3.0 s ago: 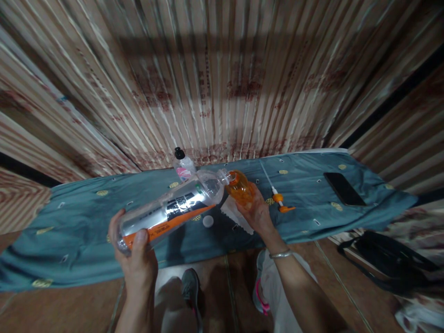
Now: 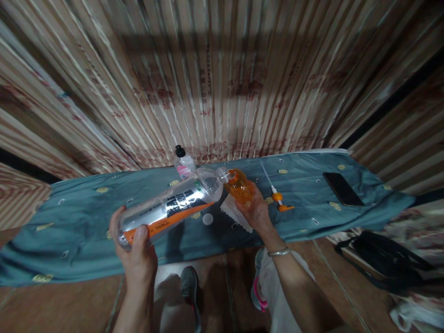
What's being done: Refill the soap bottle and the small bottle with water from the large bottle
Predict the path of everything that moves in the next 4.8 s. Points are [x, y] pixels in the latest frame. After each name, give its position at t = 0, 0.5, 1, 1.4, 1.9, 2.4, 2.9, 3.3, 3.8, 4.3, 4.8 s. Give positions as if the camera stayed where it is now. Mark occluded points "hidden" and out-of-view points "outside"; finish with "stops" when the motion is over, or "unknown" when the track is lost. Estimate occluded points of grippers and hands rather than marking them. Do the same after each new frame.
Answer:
large clear bottle with orange and silver label: [171, 210] [171, 208] [171, 206] [173, 205] [175, 199] [174, 199] stops

